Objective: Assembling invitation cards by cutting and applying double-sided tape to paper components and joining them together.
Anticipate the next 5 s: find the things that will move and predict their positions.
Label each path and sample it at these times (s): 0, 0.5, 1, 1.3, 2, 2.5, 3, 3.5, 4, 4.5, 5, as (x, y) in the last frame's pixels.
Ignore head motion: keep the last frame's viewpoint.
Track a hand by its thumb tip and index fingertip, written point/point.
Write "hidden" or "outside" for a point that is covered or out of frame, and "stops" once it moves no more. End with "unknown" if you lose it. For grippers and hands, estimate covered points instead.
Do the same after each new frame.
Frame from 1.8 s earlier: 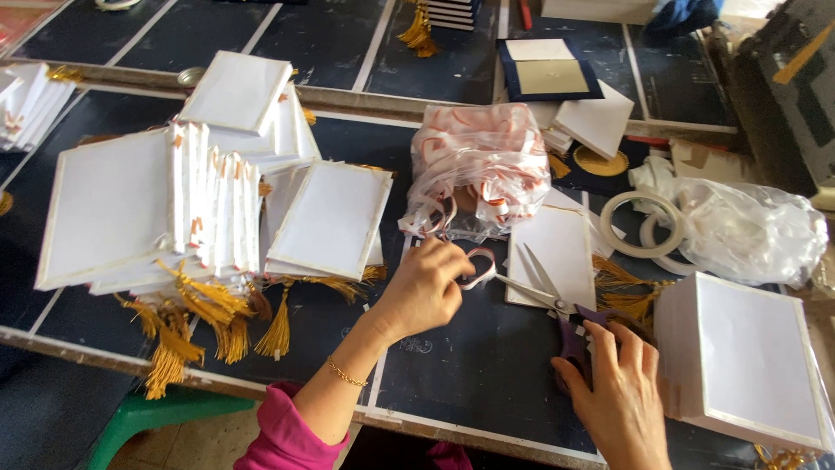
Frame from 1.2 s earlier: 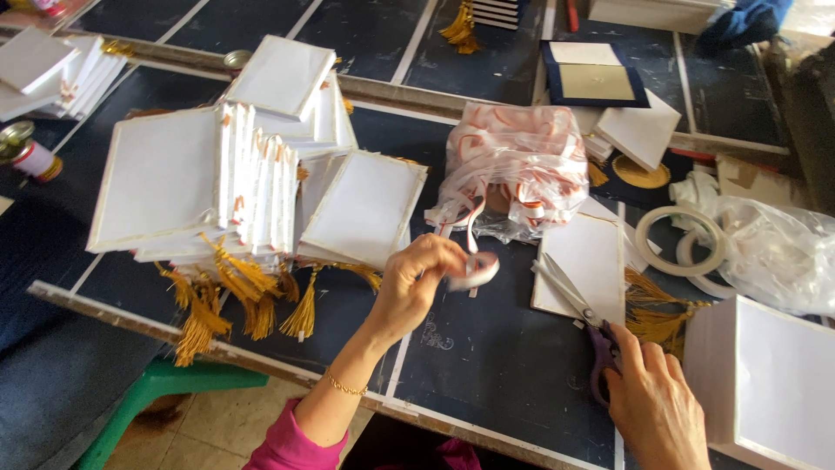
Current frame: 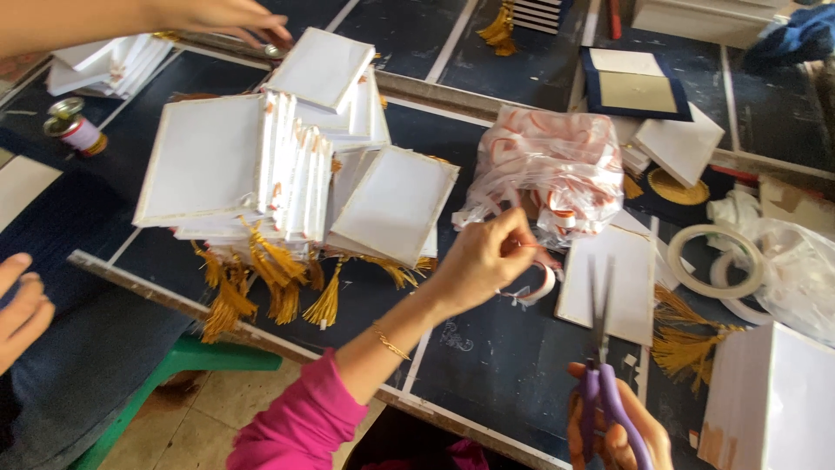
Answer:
purple-handled scissors: (599, 360) (626, 369) (606, 359) (601, 362) (597, 348) (609, 354) (622, 259) (614, 263) (599, 268) (643, 372) (635, 373)
small cut piece of taped ribbon: (535, 248) (585, 237) (594, 282) (582, 270) (586, 272) (575, 254) (540, 240) (552, 246) (565, 255) (579, 265) (609, 295)
left hand: (528, 249)/(522, 253) (585, 253)/(606, 243) (594, 292)/(600, 267) (579, 271)/(580, 259) (584, 275)/(584, 272) (574, 253)/(577, 248) (547, 252)/(553, 246) (554, 249)/(553, 247) (558, 254)/(557, 257) (579, 272)/(584, 271) (597, 296)/(611, 288)
right hand: (614, 425)/(567, 369) (595, 433)/(608, 380) (569, 412)/(603, 374) (562, 417)/(594, 376) (556, 406)/(596, 363) (587, 409)/(590, 359) (593, 285)/(602, 258) (576, 312)/(595, 265) (559, 308)/(584, 289) (644, 438)/(627, 377) (616, 420)/(643, 391)

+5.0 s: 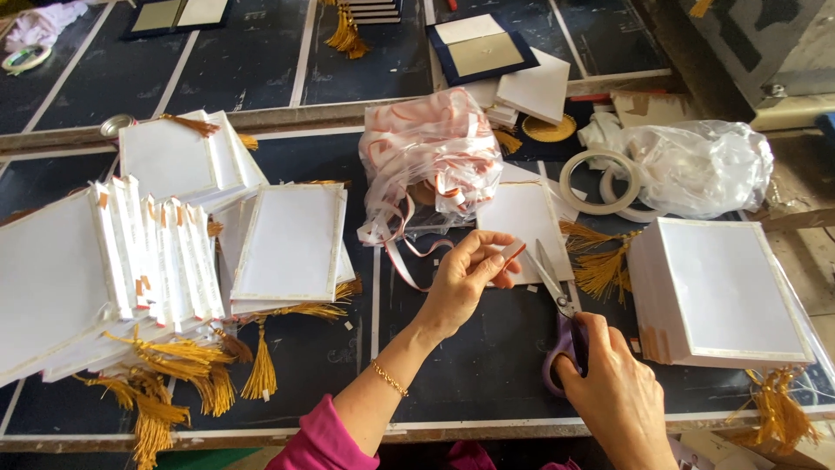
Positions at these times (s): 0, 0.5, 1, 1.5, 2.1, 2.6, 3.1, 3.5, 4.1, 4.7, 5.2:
purple-handled scissors: (565, 311) (562, 333) (542, 322) (543, 322) (533, 328) (531, 325) (531, 325) (534, 331) (547, 317) (526, 302) (517, 303)
small cut piece of taped ribbon: (514, 253) (503, 255) (530, 280) (524, 288) (509, 285) (512, 283) (509, 284) (511, 293) (492, 252) (497, 258) (464, 233)
left hand: (503, 258)/(514, 246) (498, 262)/(496, 246) (522, 283)/(517, 281) (518, 287)/(522, 286) (510, 287)/(511, 295) (508, 288)/(499, 299) (505, 296)/(510, 300) (507, 301)/(509, 310) (487, 252)/(498, 248) (484, 253)/(481, 260) (464, 236)/(468, 238)
right hand: (564, 361)/(578, 323) (559, 396)/(563, 346) (527, 388)/(545, 333) (526, 376)/(549, 343) (510, 388)/(542, 357) (507, 383)/(545, 370) (508, 384)/(555, 377) (513, 392)/(563, 375) (570, 346)/(518, 342) (502, 358)/(529, 318) (599, 320)/(487, 339)

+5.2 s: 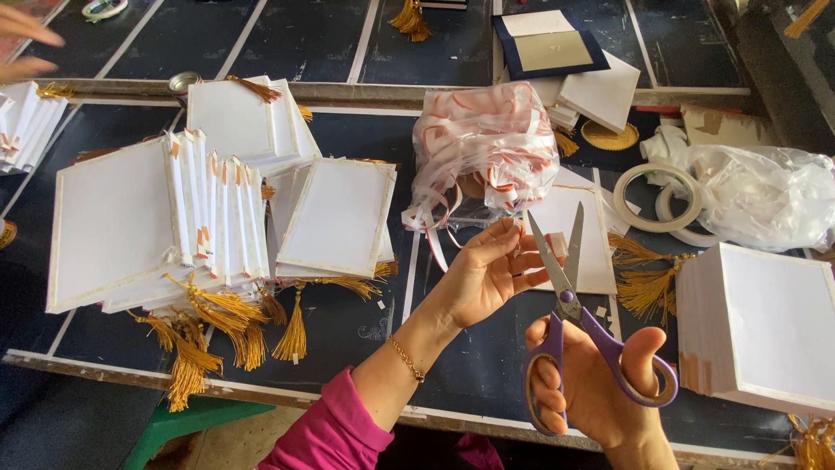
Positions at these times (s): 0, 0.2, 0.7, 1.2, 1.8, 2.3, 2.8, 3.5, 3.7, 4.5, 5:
purple-handled scissors: (568, 304) (564, 308) (556, 317) (592, 340) (580, 313) (572, 305) (572, 314) (568, 307) (571, 304) (572, 311) (574, 316)
small cut piece of taped ribbon: (519, 227) (509, 217) (540, 252) (524, 229) (543, 250) (555, 268) (553, 266) (551, 259) (558, 270) (562, 274) (562, 278)
left hand: (518, 230)/(523, 232) (507, 226)/(505, 229) (537, 247)/(538, 247) (516, 228)/(521, 228) (542, 250)/(544, 254) (552, 266)/(562, 267) (551, 265)/(555, 271) (548, 261)/(555, 264) (554, 272)/(564, 273) (558, 277)/(552, 290) (564, 279)/(552, 292)
right hand: (656, 333)/(529, 336) (649, 336)/(529, 342) (629, 346)/(520, 348) (635, 389)/(557, 362) (544, 366)/(582, 332) (533, 353)/(579, 332) (532, 367)/(594, 364) (528, 355)/(578, 339) (530, 353)/(580, 334) (531, 364)/(586, 355) (534, 366)/(592, 361)

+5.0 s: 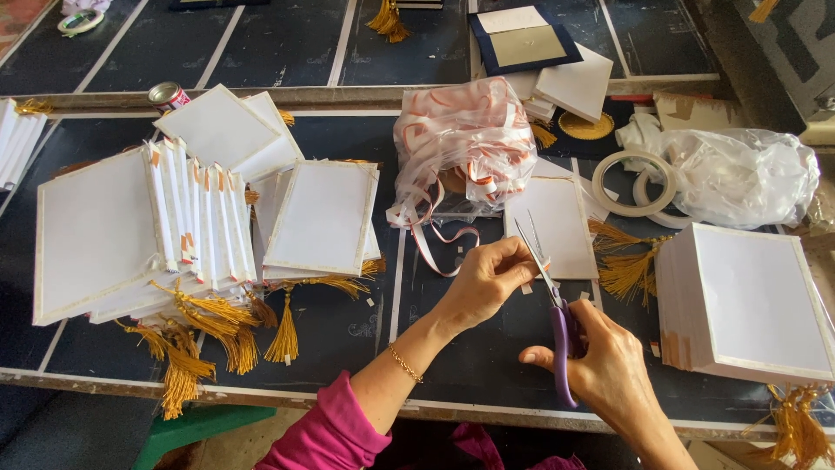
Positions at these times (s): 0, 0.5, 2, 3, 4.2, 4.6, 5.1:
purple-handled scissors: (557, 302) (557, 299) (550, 302) (563, 311) (517, 309) stops
small cut piece of taped ribbon: (543, 265) (546, 265) (533, 259) (506, 226) (586, 225) (567, 236) (516, 223)
left hand: (544, 266)/(533, 279) (544, 263)/(534, 276) (532, 257)/(528, 270) (501, 227)/(507, 222) (510, 239)/(515, 237) (504, 229)/(512, 222) (511, 231)/(509, 226)
right hand: (521, 353)/(577, 344) (522, 347)/(576, 346) (534, 352)/(542, 337) (545, 355)/(574, 328) (591, 223)/(581, 233) (569, 239)/(560, 243) (526, 224)/(518, 234)

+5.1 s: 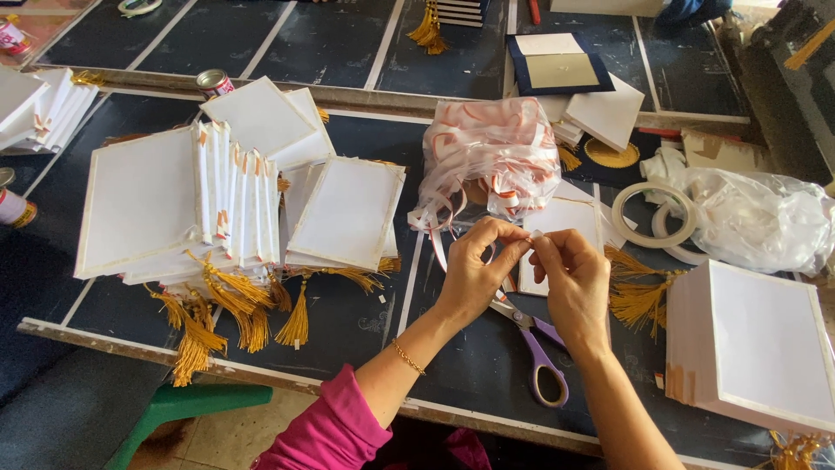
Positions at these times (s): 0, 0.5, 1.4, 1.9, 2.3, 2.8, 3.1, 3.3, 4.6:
small cut piece of taped ribbon: (534, 236) (530, 234) (533, 245) (539, 244) (560, 268) (578, 266) (572, 278) (566, 277) (630, 333)
left hand: (528, 243)/(527, 238) (523, 238)/(521, 239) (530, 244)/(533, 247) (529, 248)/(536, 247) (551, 261)/(563, 267) (561, 269)/(580, 268) (571, 286)/(571, 277) (562, 279)/(560, 279) (525, 262)/(536, 235)
right hand: (543, 238)/(534, 248) (550, 241)/(547, 238) (545, 253)/(532, 247) (591, 280)/(579, 271) (555, 277)/(567, 267) (583, 272)/(584, 270) (578, 277)/(575, 280) (600, 283)/(597, 262) (640, 342)/(643, 348)

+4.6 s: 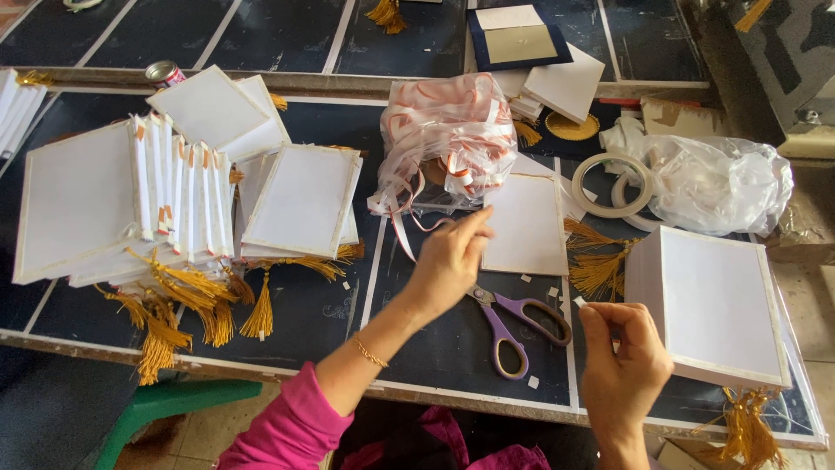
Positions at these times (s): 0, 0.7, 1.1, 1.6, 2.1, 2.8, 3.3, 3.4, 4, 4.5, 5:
small cut piece of taped ribbon: (579, 302) (568, 315) (577, 272) (613, 256) (602, 210) (576, 202) (578, 203) stops
white booklet with gold tassel: (524, 223) (524, 223) (532, 221) (532, 217) (515, 218) (506, 222) stops
left hand: (480, 239)/(489, 211) (475, 204)/(511, 186) (481, 194)/(519, 179) (489, 209)/(495, 202) (550, 211)/(567, 194) (543, 219)/(561, 212) (542, 219)/(567, 205) (543, 220)/(569, 208) (541, 218)/(578, 211) (543, 213)/(572, 208) (547, 214)/(573, 209)
right hand: (589, 309)/(591, 315) (578, 322)/(577, 326) (587, 274)/(582, 281) (622, 259)/(614, 267) (617, 216)/(612, 221) (585, 202)/(586, 213) (585, 199)/(583, 211) (583, 199)/(584, 211) (592, 204)/(596, 209) (601, 198)/(597, 209) (585, 202)/(582, 212)

